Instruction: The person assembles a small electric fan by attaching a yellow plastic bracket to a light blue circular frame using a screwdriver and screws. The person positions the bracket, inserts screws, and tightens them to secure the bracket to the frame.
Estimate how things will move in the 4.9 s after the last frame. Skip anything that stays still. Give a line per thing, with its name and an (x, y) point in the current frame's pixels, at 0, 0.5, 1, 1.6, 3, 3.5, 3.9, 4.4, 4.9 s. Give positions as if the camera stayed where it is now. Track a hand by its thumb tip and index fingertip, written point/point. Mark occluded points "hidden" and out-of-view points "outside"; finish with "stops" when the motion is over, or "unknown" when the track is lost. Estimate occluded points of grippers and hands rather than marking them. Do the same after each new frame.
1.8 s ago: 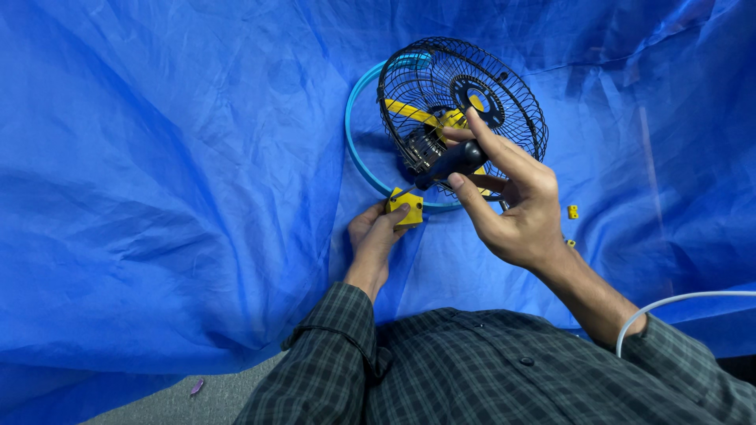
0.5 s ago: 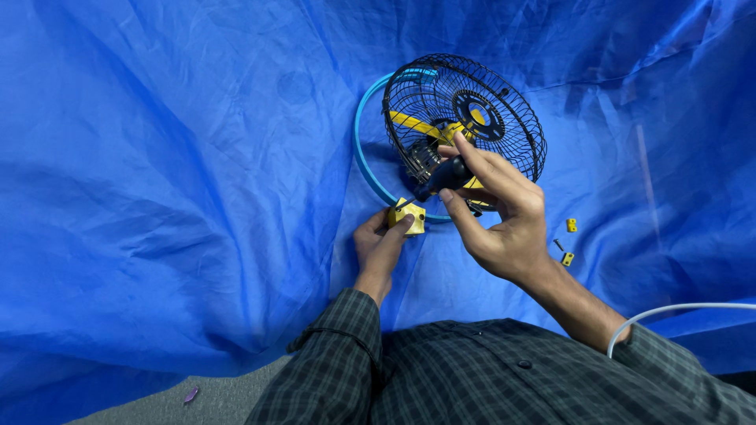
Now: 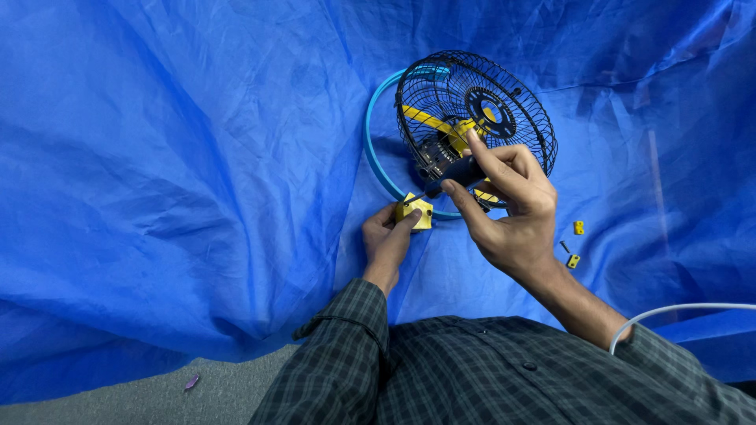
black-handled screwdriver: (449, 181) (448, 182) (451, 181) (451, 181) (451, 179) (458, 181) (459, 176) stops
right hand: (448, 188)/(467, 133) (453, 183)/(462, 141) (467, 185)/(467, 136) (469, 186)/(468, 145) (460, 172)/(474, 141) (463, 174)/(482, 154) (463, 179)/(480, 136) (476, 173)/(493, 128) (477, 175)/(494, 128)

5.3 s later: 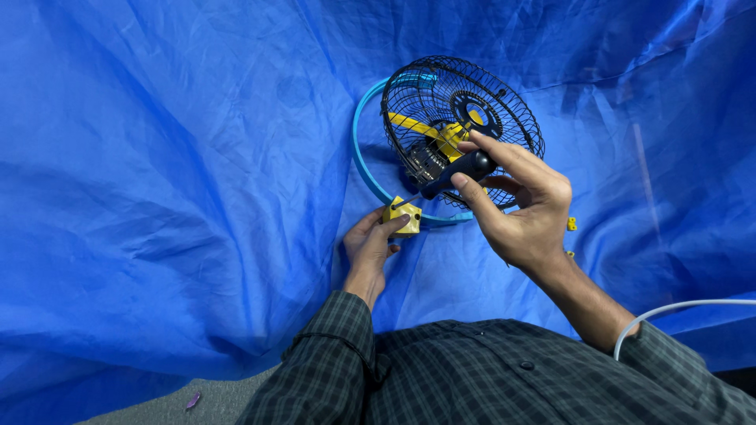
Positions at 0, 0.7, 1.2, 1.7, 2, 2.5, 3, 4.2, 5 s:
black-handled screwdriver: (444, 179) (443, 182) (444, 181) (443, 183) (439, 184) (441, 186) (440, 186) (434, 196) (435, 198)
right hand: (458, 180)/(471, 132) (455, 183)/(467, 137) (454, 184)/(466, 137) (451, 187)/(461, 140) (448, 189)/(455, 144) (446, 193)/(453, 144) (440, 193)/(453, 141) (432, 212)/(431, 170) (443, 212)/(439, 180)

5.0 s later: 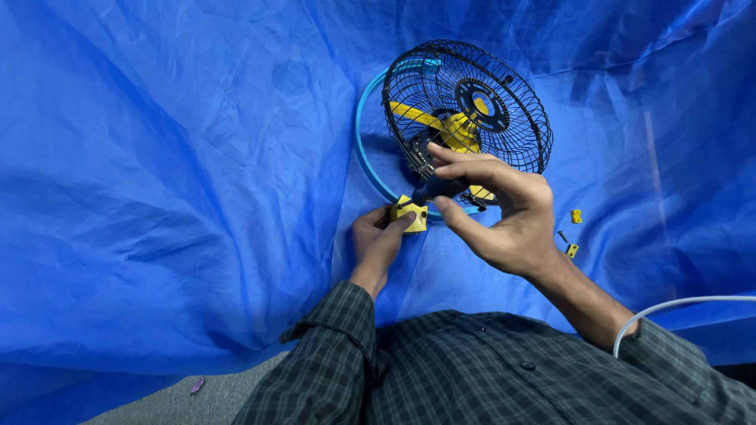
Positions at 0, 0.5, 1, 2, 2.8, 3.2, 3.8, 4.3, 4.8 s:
black-handled screwdriver: (436, 188) (435, 185) (437, 184) (447, 174) stops
right hand: (445, 202)/(440, 169) (437, 193)/(441, 150) (439, 183)/(442, 143) (459, 179)/(457, 140) (442, 188)/(453, 136) (454, 182)/(473, 120) (447, 178)/(460, 130) (455, 186)/(465, 129) (446, 176)/(458, 129)

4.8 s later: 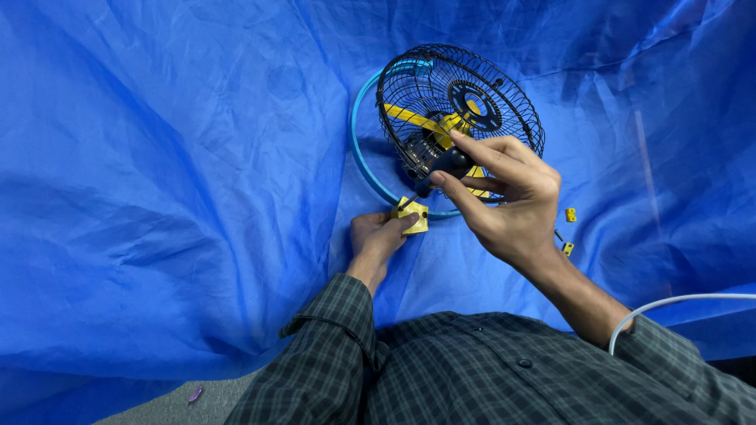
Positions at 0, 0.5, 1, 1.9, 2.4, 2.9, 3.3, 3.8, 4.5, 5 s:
black-handled screwdriver: (438, 174) (441, 176) (441, 172) (442, 173) (438, 177) (437, 186) (442, 182) (453, 193) (568, 184) (569, 223)
large yellow plastic bracket: (411, 216) (411, 217) (412, 216) (411, 217) (410, 216) (411, 217) (405, 213) (408, 217) (406, 215) (389, 209)
light blue curved frame: (354, 142) (354, 142) (355, 142) (355, 142) (354, 141) (355, 142) (351, 144) (350, 142) (353, 142) (336, 136)
left hand: (415, 216)/(406, 218) (415, 217)/(409, 219) (415, 217)/(407, 219) (414, 218)/(405, 219) (414, 217)/(408, 218) (413, 218)/(406, 219) (410, 213)/(403, 211) (413, 217)/(406, 216) (411, 215)/(390, 203) (413, 199)/(378, 194)
right hand: (441, 179)/(450, 132) (448, 182)/(442, 138) (439, 173)/(454, 122) (458, 176)/(462, 128) (443, 174)/(449, 128) (438, 188)/(449, 139) (439, 192)/(455, 136) (458, 205)/(480, 149) (617, 145)/(648, 118) (545, 157)/(563, 163)

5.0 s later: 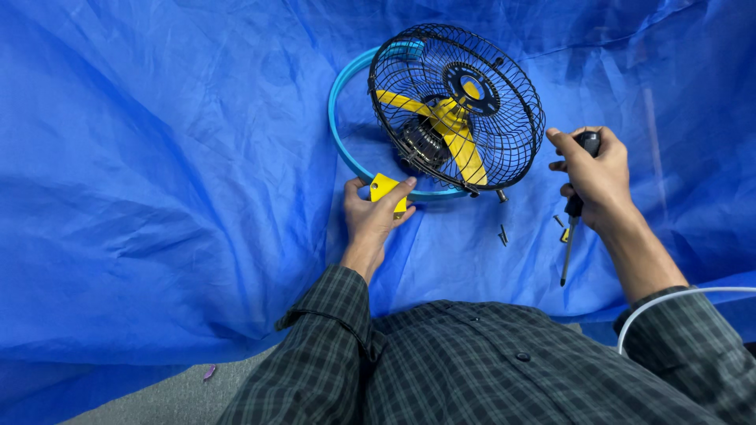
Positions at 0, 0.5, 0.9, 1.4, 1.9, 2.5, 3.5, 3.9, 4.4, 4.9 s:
black-handled screwdriver: (575, 203) (539, 212) (529, 214) (528, 214) (528, 217) (519, 218) (526, 221) (521, 223) (517, 223) (523, 224)
large yellow plastic bracket: (389, 194) (376, 196) (373, 198) (395, 187) (386, 182) (383, 184) (383, 187) (384, 183) (382, 183) (381, 192)
light blue curved frame: (332, 120) (323, 107) (323, 99) (345, 96) (327, 102) (326, 103) (326, 102) (332, 101) (328, 102) (333, 107)
black wire fan cage with yellow blades: (456, 109) (458, 106) (462, 105) (457, 107) (448, 104) (445, 102) (447, 99) stops
left hand: (412, 183)/(378, 179) (400, 187)/(366, 177) (396, 183)/(364, 175) (414, 172)/(375, 157) (406, 165)/(363, 157) (402, 164)/(365, 161) (431, 184)/(389, 181) (445, 182)/(423, 175) (456, 181)/(434, 175) (476, 180)/(459, 179)
right hand: (550, 134)/(569, 140) (532, 130)/(523, 153) (533, 135)/(517, 154) (522, 138)/(518, 157) (497, 182)/(520, 135) (491, 179)/(501, 148) (490, 174)/(489, 173) (486, 176)/(483, 179) stops

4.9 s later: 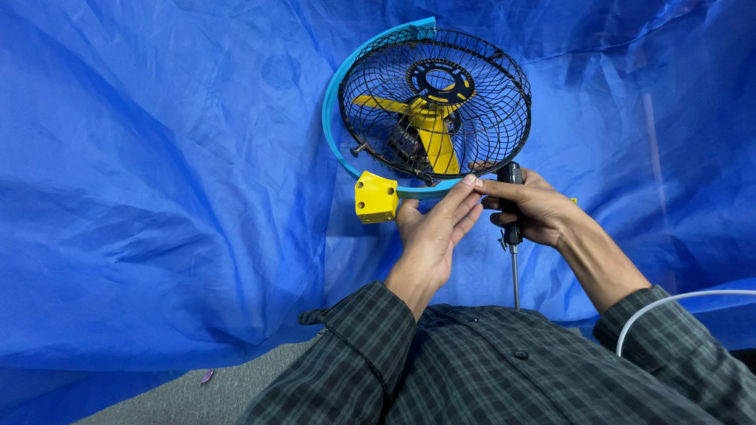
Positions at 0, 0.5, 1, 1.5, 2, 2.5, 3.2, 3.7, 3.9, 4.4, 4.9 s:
black-handled screwdriver: (512, 231) (527, 222) (516, 193) (492, 195) stops
large yellow plastic bracket: (376, 197) (373, 192) (378, 189) (377, 189) (375, 187) (374, 187) (371, 183) stops
small yellow plastic clip: (573, 202) (573, 202) (573, 202) (573, 202) (534, 189) (498, 176) (496, 172) (484, 172) (480, 174) (477, 171) (470, 166)
left hand: (470, 184)/(454, 183) (468, 175)/(448, 171) (475, 177)/(449, 173) (473, 176)/(451, 172) (471, 172)/(450, 169) (471, 179)/(444, 174) (464, 167)/(447, 165) stops
right hand: (479, 182)/(481, 184) (482, 169)/(491, 165) (522, 162)/(525, 160) (499, 167)/(522, 158) (567, 204)/(566, 189) (510, 171)/(508, 156) (512, 172)/(504, 162) (501, 180)/(494, 168) (494, 182)/(493, 169) (490, 181)/(492, 164) (481, 184)/(478, 169)

